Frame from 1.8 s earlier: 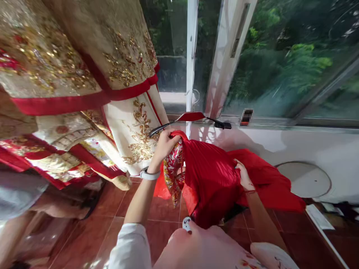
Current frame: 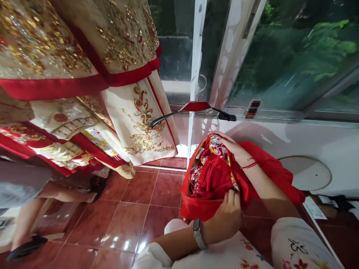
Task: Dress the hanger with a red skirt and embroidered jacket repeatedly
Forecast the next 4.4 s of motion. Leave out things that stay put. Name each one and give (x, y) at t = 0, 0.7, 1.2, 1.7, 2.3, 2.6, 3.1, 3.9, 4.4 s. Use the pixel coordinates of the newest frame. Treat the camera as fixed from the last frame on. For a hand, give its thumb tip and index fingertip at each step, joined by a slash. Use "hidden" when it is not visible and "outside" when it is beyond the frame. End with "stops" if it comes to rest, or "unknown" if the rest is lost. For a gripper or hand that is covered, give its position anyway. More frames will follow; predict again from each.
red pleated embroidered skirt: (212, 178) (221, 172) (226, 171) (217, 170) (180, 167) (176, 163) (183, 169) (191, 155) (194, 147)
left hand: (244, 219)/(244, 199) (202, 175)/(198, 164) (200, 183)/(202, 178) (176, 173)/(175, 168) (164, 143)/(157, 126) (193, 132)/(192, 108) (152, 153)/(157, 138) (150, 142)/(151, 135) (149, 143)/(158, 134)
right hand: (216, 144)/(210, 136) (238, 142)/(232, 127) (248, 141)/(241, 128) (246, 140)/(241, 132) (210, 155)/(204, 147) (182, 172)/(175, 166) (216, 157)/(206, 155) (220, 119)/(217, 110) (229, 112)/(223, 105)

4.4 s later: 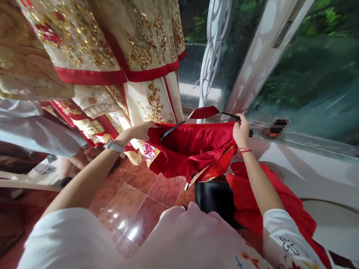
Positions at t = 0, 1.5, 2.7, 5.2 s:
red pleated embroidered skirt: (191, 151) (203, 161) (192, 157) (198, 150)
left hand: (151, 136)/(162, 130) (178, 122)/(182, 119) (180, 121)/(183, 122) (184, 128)/(184, 115)
right hand: (237, 124)/(233, 116) (250, 146)/(246, 147) (262, 117)/(254, 115) (221, 142)/(220, 125)

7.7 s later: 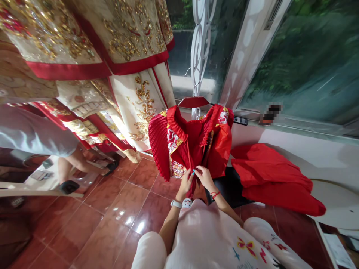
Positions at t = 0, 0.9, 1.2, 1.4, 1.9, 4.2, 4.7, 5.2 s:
left hand: (194, 172)/(195, 171) (187, 172)/(189, 171) (188, 170)/(184, 164) (189, 164)/(188, 158) (186, 157)/(187, 154) unknown
right hand: (195, 170)/(194, 171) (193, 152)/(198, 154) (190, 154)/(196, 157) (188, 157)/(193, 162) (190, 138)/(193, 143) unknown

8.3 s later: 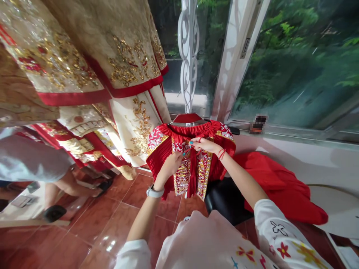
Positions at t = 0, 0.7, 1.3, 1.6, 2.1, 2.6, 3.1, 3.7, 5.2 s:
right hand: (189, 145)/(191, 147) (190, 136)/(198, 142) (190, 140)/(195, 145) (192, 142)/(196, 145) (196, 140)/(195, 142) (205, 136)/(200, 133) (203, 134)/(201, 135) (209, 140)/(206, 140) (206, 133)/(203, 138)

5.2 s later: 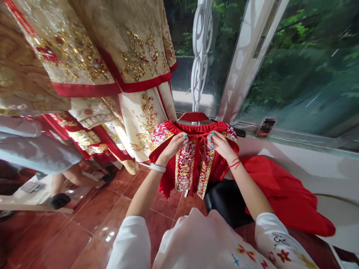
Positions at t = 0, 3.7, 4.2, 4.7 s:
plain red skirt: (283, 193) (210, 214) (183, 208) hidden
right hand: (213, 133)/(209, 138) (233, 199)/(233, 184) (238, 177)/(247, 179) (217, 130)/(213, 121)

